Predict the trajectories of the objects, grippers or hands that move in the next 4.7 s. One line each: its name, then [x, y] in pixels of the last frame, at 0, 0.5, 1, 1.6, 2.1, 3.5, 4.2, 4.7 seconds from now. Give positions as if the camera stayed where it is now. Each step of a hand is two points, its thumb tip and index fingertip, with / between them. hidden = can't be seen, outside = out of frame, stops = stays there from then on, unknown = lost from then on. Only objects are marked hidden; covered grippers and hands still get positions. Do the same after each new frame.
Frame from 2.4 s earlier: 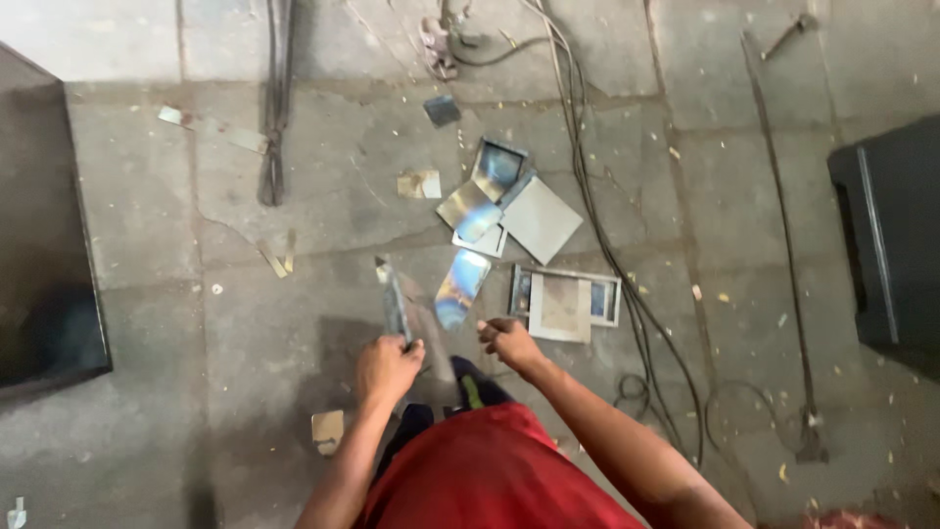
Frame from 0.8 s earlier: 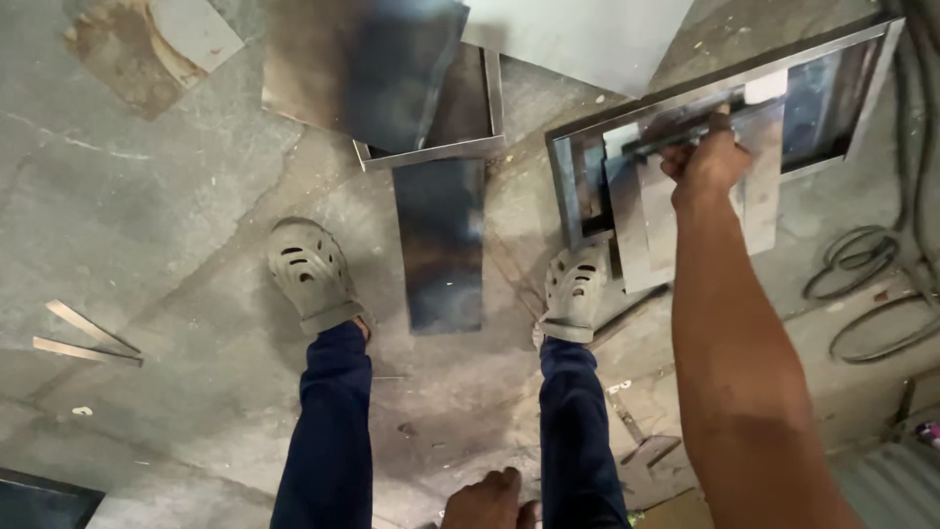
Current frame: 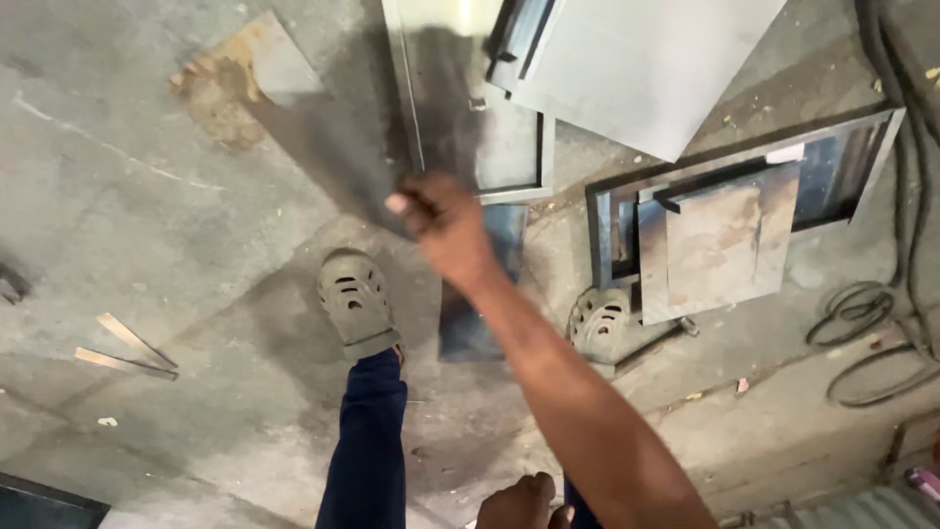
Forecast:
long rectangular steel tray: [467, 81] [486, 103] [436, 261] [415, 264] [409, 268] hidden hidden hidden
long blue heat-tinted plate: [473, 301] [473, 301] [473, 301] [513, 283] [496, 288] hidden hidden hidden
short blue and tan metal sheet: [335, 154] [282, 193] stops
left hand: [563, 514]/[542, 491] [572, 476]/[558, 469] [420, 391]/[416, 367] [440, 386]/[414, 383] [436, 375]/[408, 369] unknown
right hand: [397, 200]/[402, 183] [488, 241]/[501, 212] [503, 451]/[517, 434] [519, 263]/[504, 226] [516, 248]/[510, 216] unknown

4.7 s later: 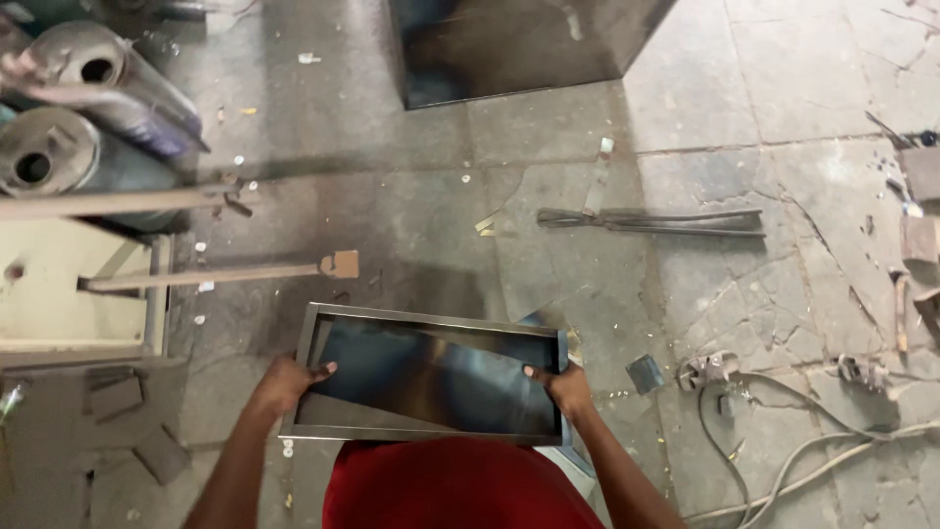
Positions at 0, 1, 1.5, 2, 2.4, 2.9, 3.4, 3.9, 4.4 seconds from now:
long rectangular steel tray: [429, 376] [302, 278] [242, 237] [240, 216] [231, 221] [171, 248] [163, 265] [179, 274] [238, 253]
long blue heat-tinted plate: [429, 378] [286, 275] [230, 231] [227, 211] [220, 215] [157, 242] [151, 255] [163, 263] [226, 247]
left hand: [334, 364]/[309, 356] [172, 308]/[144, 299] [105, 253]/[76, 251] [104, 235]/[73, 229] [100, 239]/[77, 229] [54, 270]/[36, 273] [54, 292]/[26, 295] [62, 306]/[51, 307] [111, 268]/[95, 273]
right hand: [527, 372]/[547, 361] [414, 251]/[470, 218] [379, 225]/[436, 176] [373, 204]/[429, 160] [365, 207]/[417, 161] [311, 232]/[371, 178] [293, 241]/[356, 194] [296, 252]/[361, 206] [367, 248]/[430, 203]

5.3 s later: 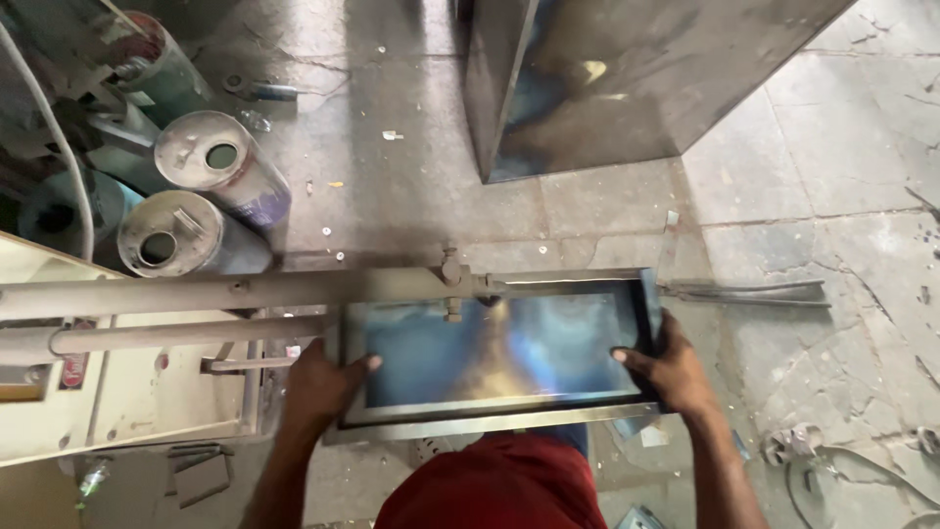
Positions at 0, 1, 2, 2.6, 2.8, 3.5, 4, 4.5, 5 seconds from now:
long rectangular steel tray: [496, 353] [561, 364] [594, 399] [588, 329] [591, 294] [614, 288] [606, 290] [565, 281] [531, 272]
long blue heat-tinted plate: [493, 350] [558, 361] [588, 396] [585, 329] [588, 300] [610, 292] [604, 293] [561, 280] [531, 270]
left hand: [371, 362]/[340, 358] [448, 351]/[416, 324] [473, 379]/[458, 354] [444, 288]/[445, 288] [457, 271]/[458, 263] [481, 270]/[476, 256] [474, 267]/[469, 266] [424, 243]/[422, 266] [398, 241]/[393, 262]
right hand: [610, 350]/[655, 306] [679, 384]/[717, 354] [708, 438]/[739, 416] [699, 368]/[725, 349] [691, 335]/[715, 317] [747, 307]/[743, 304] [747, 300]/[737, 303] [718, 283]/[707, 282] [681, 279]/[673, 273]

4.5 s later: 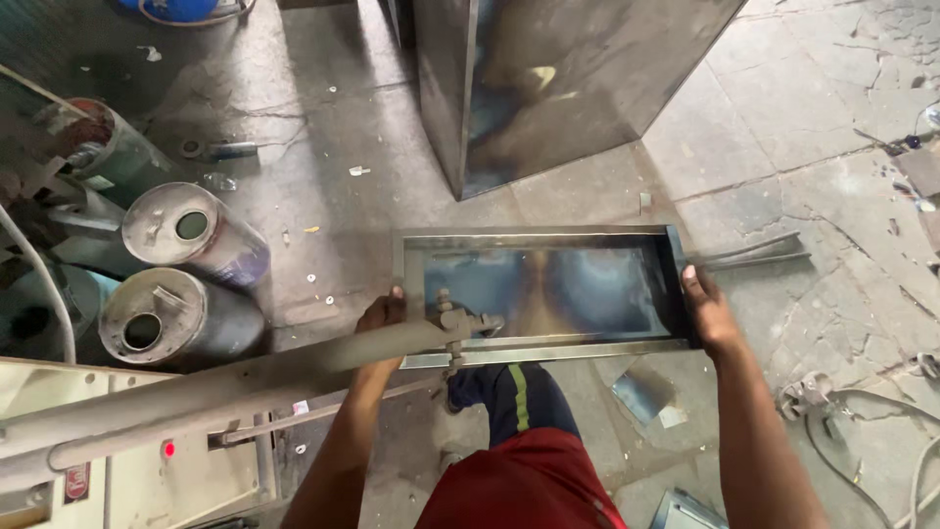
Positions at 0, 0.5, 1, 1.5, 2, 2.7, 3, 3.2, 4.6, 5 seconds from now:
long rectangular steel tray: [543, 294] [508, 291] [479, 295] [440, 302] [425, 326] [365, 358] [366, 365] [373, 361] [371, 389] [373, 395]
long blue heat-tinted plate: [539, 294] [508, 290] [479, 292] [443, 299] [428, 320] [371, 354] [373, 360] [376, 360] [374, 391] [373, 395]
left hand: [397, 287]/[400, 309] [370, 291]/[370, 311] [330, 306]/[334, 335] [285, 324]/[298, 332] [263, 357]/[274, 371] [186, 433]/[194, 420] [192, 446]/[201, 435] [195, 421]/[211, 440] [192, 453]/[198, 455] [190, 452]/[191, 455]
right hand: [686, 266]/[677, 265] [652, 268]/[644, 262] [629, 264]/[622, 258] [597, 259]/[597, 251] [581, 264]/[577, 259] [532, 267]/[519, 268] [528, 270]/[518, 272] [525, 271]/[520, 274] [531, 305]/[525, 304] [536, 316]/[529, 312]

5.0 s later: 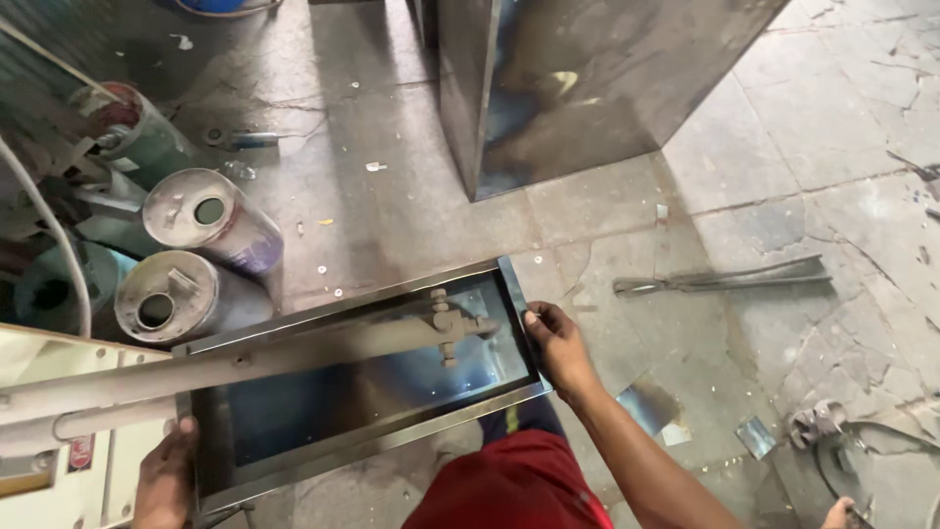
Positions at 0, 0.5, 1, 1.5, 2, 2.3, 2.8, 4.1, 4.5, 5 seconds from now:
long rectangular steel tray: [364, 382] [418, 361] [427, 354] [480, 334] [491, 337] [535, 327] [554, 340] [569, 345] [562, 375] [581, 393]
long blue heat-tinted plate: [364, 382] [423, 362] [427, 354] [480, 333] [491, 337] [532, 324] [550, 340] [569, 345] [561, 378] [581, 391]
left hand: [187, 424]/[190, 428] [251, 394]/[263, 394] [262, 376]/[276, 377] [326, 363]/[329, 359] [344, 360]/[347, 361] [386, 346]/[383, 337] [406, 361]/[406, 358] [426, 336]/[422, 331] [416, 369]/[416, 365] [431, 402]/[435, 402]
right hand: [528, 315]/[523, 310] [576, 305]/[571, 300] [585, 309]/[584, 302] [639, 296]/[637, 291] [649, 311]/[650, 304] [684, 297]/[684, 291] [701, 328]/[703, 320] [750, 358]/[742, 350] [750, 403]/[745, 388] [758, 373]/[732, 380]

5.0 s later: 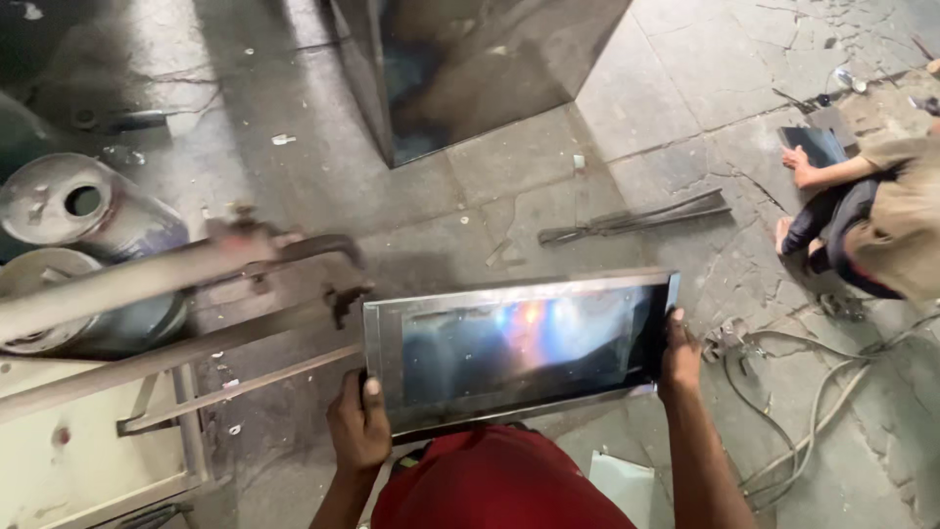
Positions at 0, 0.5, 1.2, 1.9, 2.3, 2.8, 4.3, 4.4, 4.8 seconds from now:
long rectangular steel tray: [521, 350] [536, 345] [502, 390] [447, 428] [452, 408] [442, 377] [515, 396] stops
long blue heat-tinted plate: [521, 348] [539, 344] [506, 391] [450, 431] [453, 408] [445, 378] [518, 398] stops
left hand: [371, 378]/[376, 378] [423, 304]/[413, 324] [445, 266]/[435, 278] [457, 334]/[433, 325] [445, 331]/[427, 329] [434, 336]/[417, 322] [454, 492]/[456, 499] stops
right hand: [679, 312]/[657, 321] [710, 345]/[694, 358] [681, 458]/[648, 465] [543, 513]/[538, 527] [543, 507]/outside outside [540, 476]/[537, 476] [569, 440]/[567, 443] [585, 372]/[612, 393]

